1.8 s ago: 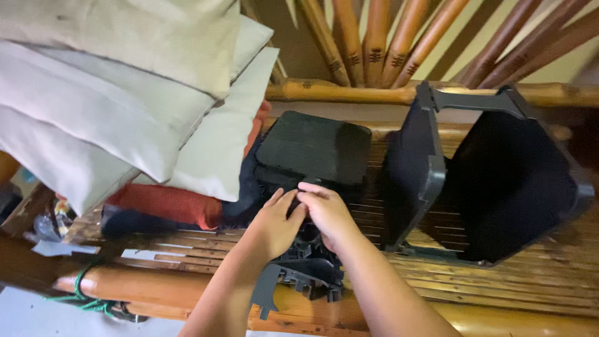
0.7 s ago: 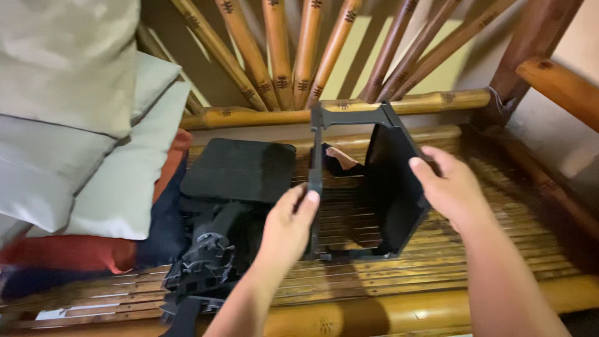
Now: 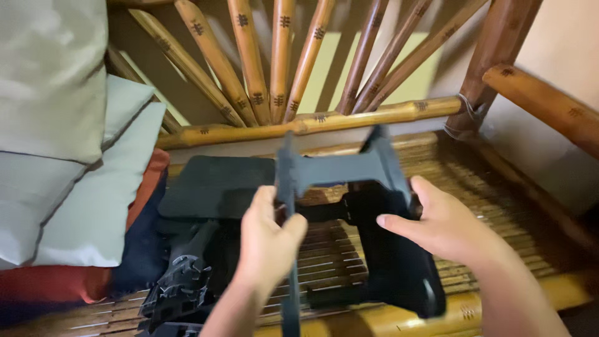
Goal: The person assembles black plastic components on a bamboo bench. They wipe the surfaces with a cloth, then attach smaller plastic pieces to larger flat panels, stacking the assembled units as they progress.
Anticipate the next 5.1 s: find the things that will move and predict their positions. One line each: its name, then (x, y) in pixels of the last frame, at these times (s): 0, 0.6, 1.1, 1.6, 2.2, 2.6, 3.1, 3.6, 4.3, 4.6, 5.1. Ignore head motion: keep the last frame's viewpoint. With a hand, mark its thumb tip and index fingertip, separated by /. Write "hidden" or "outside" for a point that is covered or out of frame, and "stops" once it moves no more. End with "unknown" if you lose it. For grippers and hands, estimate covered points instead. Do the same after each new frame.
flat black plastic panel: (288, 229) (289, 196) (294, 181) (272, 207) (233, 196) (205, 191) (224, 186) (215, 179) (224, 182) stops
black plastic base panel with corner sockets: (398, 239) (376, 177) (389, 200) (421, 196) (422, 198) (422, 198) (422, 198) (422, 198) (422, 198) (449, 214) (396, 250)
black plastic leg: (339, 170) (337, 197) (340, 256) (375, 245) (381, 237) (381, 237) (381, 237) (381, 237) (381, 237) (463, 235) (379, 242)
black plastic leg: (323, 212) (326, 155) (334, 149) (363, 147) (371, 142) (371, 142) (371, 142) (371, 142) (371, 142) (414, 136) (470, 204)
black plastic leg: (337, 296) (335, 244) (333, 206) (359, 203) (363, 196) (363, 196) (363, 196) (363, 196) (363, 196) (365, 188) (400, 168)
left hand: (299, 218)/(294, 195) (301, 228)/(299, 204) (303, 216)/(292, 230) (259, 202)/(259, 209) (155, 190)/(176, 204) (109, 214)/(126, 205) (141, 207)/(149, 212) (181, 195)/(189, 190) (285, 186)/(283, 179) (354, 231)/(346, 204) (378, 279)/(366, 251)
right hand: (379, 218)/(403, 184) (352, 220)/(390, 141) (318, 268)/(323, 261) (336, 257)/(341, 241) (285, 247)/(297, 209) (243, 243)/(285, 207) (272, 198)/(268, 199) (250, 192)/(260, 186) (380, 178)/(388, 151) (475, 165)/(492, 157) (395, 216)/(385, 221)

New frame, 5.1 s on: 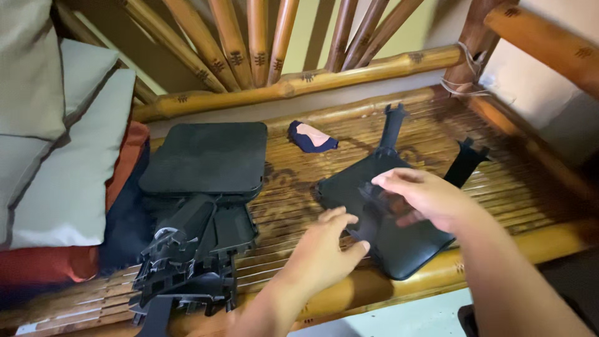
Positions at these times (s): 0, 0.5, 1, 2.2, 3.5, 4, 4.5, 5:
black plastic base panel with corner sockets: (388, 215) (368, 204) (362, 210) (344, 209) (322, 210) (308, 212) (308, 209) (316, 217)
black plastic leg: (370, 208) (332, 196) (312, 204) (203, 209) (208, 224) stops
black plastic leg: (465, 164) (437, 183) (437, 183) (437, 183) (394, 193) (357, 194) (364, 171) (251, 165)
black plastic leg: (391, 129) (360, 135) stops
left hand: (367, 247)/(355, 218) (335, 250)/(315, 215) (326, 265)/(298, 215) (304, 263)/(298, 231) (349, 259)/(333, 217) (339, 254)/(337, 227) (331, 248)/(335, 227) (259, 192)/(251, 171)
right hand: (385, 180)/(375, 186) (316, 211)/(318, 209) (299, 219)/(304, 217) (195, 212)/(198, 217) (374, 208)/(380, 196) (357, 205)/(358, 197) (340, 186)/(344, 187) (258, 167)/(246, 173)

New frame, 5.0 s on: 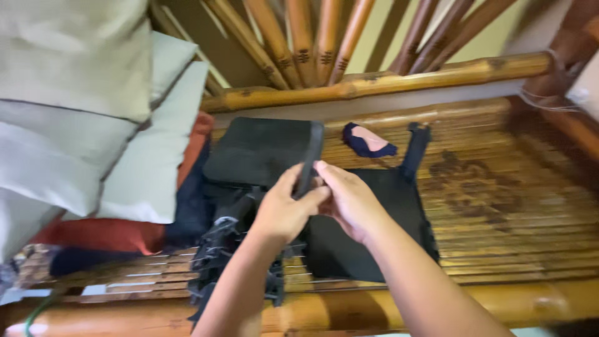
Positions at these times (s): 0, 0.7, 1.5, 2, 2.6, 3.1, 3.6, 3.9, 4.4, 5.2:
black plastic leg: (308, 164) (245, 210) hidden hidden hidden hidden hidden hidden hidden hidden
black plastic leg: (415, 150) (415, 150) (414, 151) (407, 153) (406, 158) (403, 153) (416, 154) (387, 152) (284, 184) (278, 203)
left hand: (323, 193)/(314, 171) (238, 203)/(213, 186) (399, 261)/(377, 212) (404, 269)/(376, 204) (403, 268)/(376, 203) (403, 268)/(377, 204) (401, 267)/(376, 204) (402, 268)/(375, 205) (400, 248)/(383, 195) (401, 268)/(378, 204)
right hand: (324, 167)/(309, 172) (256, 213)/(253, 195) (403, 170)/(411, 160) (407, 161)/(414, 166) (408, 164)/(415, 172) (408, 164)/(414, 167) (411, 160)/(416, 167) (399, 152)/(401, 152) (292, 196)/(294, 190) (419, 212)/(442, 224)

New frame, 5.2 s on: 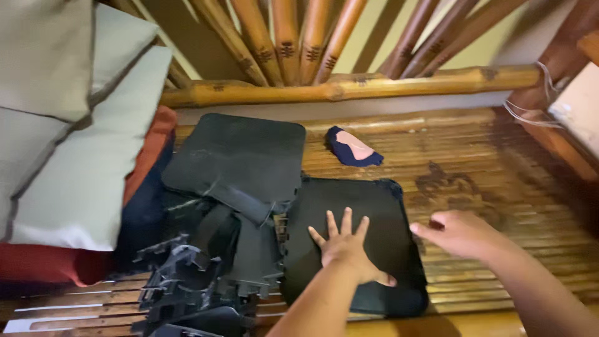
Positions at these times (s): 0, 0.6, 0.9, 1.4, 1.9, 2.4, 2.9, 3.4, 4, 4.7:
black plastic base panel with corner sockets: (354, 243) (380, 235) (457, 202) (264, 186) (222, 154) (225, 159) (225, 159) (244, 158) (313, 176) (364, 176)
pile of black plastic legs: (213, 267) (213, 267) (213, 267) (213, 267) (213, 267) (211, 273) (210, 277) (276, 292) (434, 283) (519, 235)
stack of black plastic panels: hidden hidden hidden (89, 224) (89, 224) (89, 224) (89, 224) (207, 206) (325, 200) (360, 193)
left hand: (389, 290)/(363, 216) (391, 275)/(355, 226) (346, 258)/(313, 224) (195, 205)/(192, 196) (164, 183)/(152, 182) (161, 231)/(159, 276) (190, 235)/(198, 259) (258, 241)/(275, 256) (399, 250)/(387, 269) (506, 225)/(466, 243)
right hand: (407, 226)/(430, 238) (421, 227)/(433, 229) (508, 185)/(523, 163) (346, 183)/(350, 170) (283, 151)/(300, 142) (277, 211)/(296, 215) (233, 219)/(265, 218) (282, 221)/(277, 248) (405, 217)/(400, 231) (527, 180)/(517, 183)

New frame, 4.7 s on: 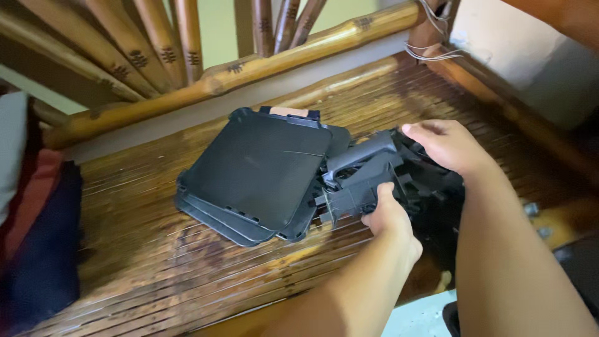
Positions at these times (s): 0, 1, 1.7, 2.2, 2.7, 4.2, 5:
black plastic base panel with corner sockets: (257, 170) (260, 172) (221, 179) (202, 188) stops
pile of black plastic legs: (407, 187) (443, 195) (455, 189) (412, 195) (412, 195) (492, 158) (467, 163)
stack of black plastic panels: (257, 187) (255, 186) (219, 188) (207, 196) stops
left hand: (390, 182)/(374, 206) (317, 226)/(311, 166) (189, 243)/(205, 192) (278, 260)/(278, 176) (366, 228)/(334, 166) (438, 174)/(478, 136) (534, 297)/(561, 268)
right hand: (407, 131)/(408, 135) (345, 193)/(343, 160) (382, 182)/(365, 157) (368, 151)/(367, 99) (581, 275)/(596, 277) (474, 175)/(468, 144) (474, 269)/(475, 259)

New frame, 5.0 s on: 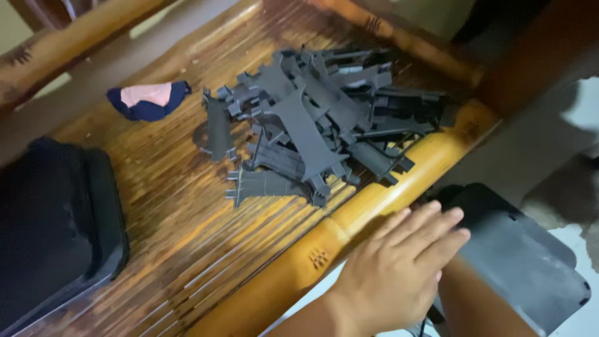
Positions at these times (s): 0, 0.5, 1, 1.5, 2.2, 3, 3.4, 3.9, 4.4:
black plastic base panel with corner sockets: (47, 229) (47, 229) (47, 229) (47, 229) (47, 229) (47, 229) (47, 229) (47, 229) (85, 230)
pile of black plastic legs: (318, 122) (318, 122) (318, 122) (318, 122) (318, 122) (332, 116) stops
stack of black plastic panels: (61, 239) (61, 239) (61, 239) (61, 239) (61, 239) (61, 239) (61, 239) (61, 239) (98, 241)
handful of black plastic legs: hidden (409, 319) outside (429, 290) (289, 76) (328, 87) (328, 87) hidden hidden
left hand: (435, 273)/(457, 231) (397, 297)/(406, 269) (370, 320)/(371, 298) (419, 309)/(424, 292) (228, 170)/(192, 154) (298, 139)/(279, 126) (240, 175)/(233, 160) outside outside
right hand: (401, 219)/(402, 207) (392, 254)/(391, 242) (378, 323)/(378, 294) (428, 289)/(439, 274) (315, 97)/(326, 30) (352, 143)/(384, 99) (349, 141)/(378, 89) (38, 233)/(84, 174) (89, 216)/(140, 195)

